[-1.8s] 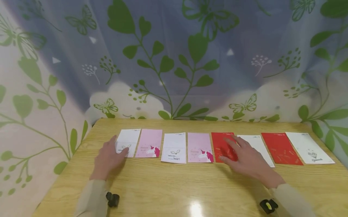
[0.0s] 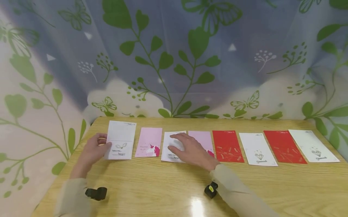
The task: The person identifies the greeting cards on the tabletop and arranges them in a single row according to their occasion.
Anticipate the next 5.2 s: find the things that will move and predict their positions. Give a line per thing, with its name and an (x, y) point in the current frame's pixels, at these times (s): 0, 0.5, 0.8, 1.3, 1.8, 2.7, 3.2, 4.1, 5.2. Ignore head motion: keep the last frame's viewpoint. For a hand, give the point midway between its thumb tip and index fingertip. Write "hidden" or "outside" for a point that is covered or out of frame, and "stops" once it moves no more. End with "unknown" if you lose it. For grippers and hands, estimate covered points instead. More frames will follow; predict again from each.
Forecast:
white winged-heart greeting card: (120, 140) (139, 149) (147, 157) (144, 166) (130, 171) (113, 179) (105, 176) (105, 177) (109, 172)
left hand: (114, 139) (132, 148) (139, 154) (136, 151) (125, 152) (111, 162) (104, 161) (106, 159) (114, 159)
right hand: (170, 140) (165, 140) (163, 141) (157, 149) (149, 154) (132, 183) (124, 180) (134, 169) (180, 143)

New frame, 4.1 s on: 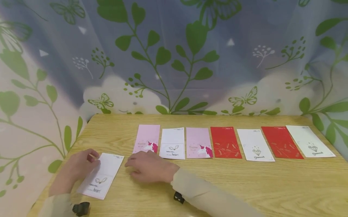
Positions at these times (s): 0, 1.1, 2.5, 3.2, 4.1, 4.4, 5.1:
white winged-heart greeting card: (172, 143) (172, 143) (175, 140) (174, 140) (174, 138) (175, 136) (169, 143)
left hand: (103, 156) (112, 156) (131, 145) (165, 133) (168, 125) (168, 123) (161, 125)
right hand: (132, 166) (178, 140) (184, 142) (180, 132) (181, 132) (181, 128) (175, 130)

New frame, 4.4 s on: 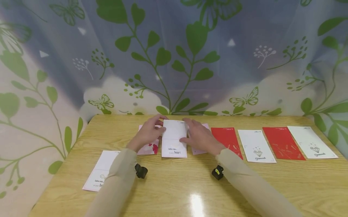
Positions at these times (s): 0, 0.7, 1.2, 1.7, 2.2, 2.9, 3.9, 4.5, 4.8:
white winged-heart greeting card: (175, 139) (169, 143) (159, 155) (148, 164) (139, 175) (133, 171) (132, 171) stops
left hand: (168, 123) (161, 126) (152, 135) (142, 144) (138, 153) (120, 162) (122, 164) stops
right hand: (181, 128) (176, 131) (167, 140) (155, 149) (145, 160) (142, 154) (141, 157) (143, 161) (143, 163)

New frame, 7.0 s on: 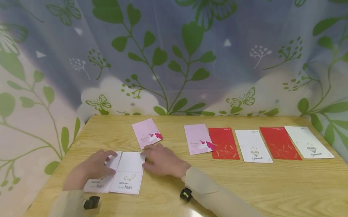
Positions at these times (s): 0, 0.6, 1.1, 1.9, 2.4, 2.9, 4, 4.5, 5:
pink unicorn greeting card: (147, 133) (147, 133) (147, 133) (147, 130) (155, 131) (163, 145) (166, 167) (165, 169) (164, 170)
left hand: (119, 160) (131, 133) (139, 123) (142, 116) (147, 115) (157, 126) (155, 146) (158, 150) (158, 151)
right hand: (144, 157) (159, 137) (160, 133) (161, 136) (162, 114) (169, 126) (173, 147) (171, 150) (173, 163)

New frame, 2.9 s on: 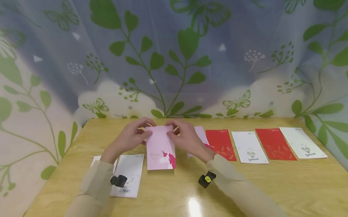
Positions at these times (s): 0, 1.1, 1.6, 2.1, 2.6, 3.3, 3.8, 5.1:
pink unicorn greeting card: (160, 148) (163, 169) (163, 172) stops
red greeting card with gold print: (221, 145) (221, 145) (221, 145) (221, 145) (221, 145) (221, 145) (221, 145) (222, 136)
left hand: (155, 129) (153, 148) (156, 153) (156, 154) (156, 155) (156, 155) (156, 155) (185, 132)
right hand: (167, 128) (171, 149) (169, 152) (171, 166) (172, 171) (172, 170) (174, 166) (212, 142)

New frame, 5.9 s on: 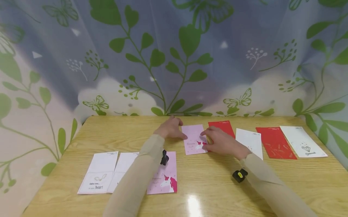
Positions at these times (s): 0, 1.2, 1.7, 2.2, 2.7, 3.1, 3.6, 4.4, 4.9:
pink unicorn greeting card: (195, 139) (195, 137) (197, 137) (198, 141) (197, 147) (196, 151) (196, 158) (193, 170) (192, 172)
left hand: (184, 130) (187, 121) (186, 120) (186, 123) (184, 129) (182, 133) (176, 144) (174, 166) (175, 167)
right hand: (201, 141) (199, 137) (204, 124) (204, 127) (204, 133) (202, 136) (202, 142) (196, 153) (193, 155)

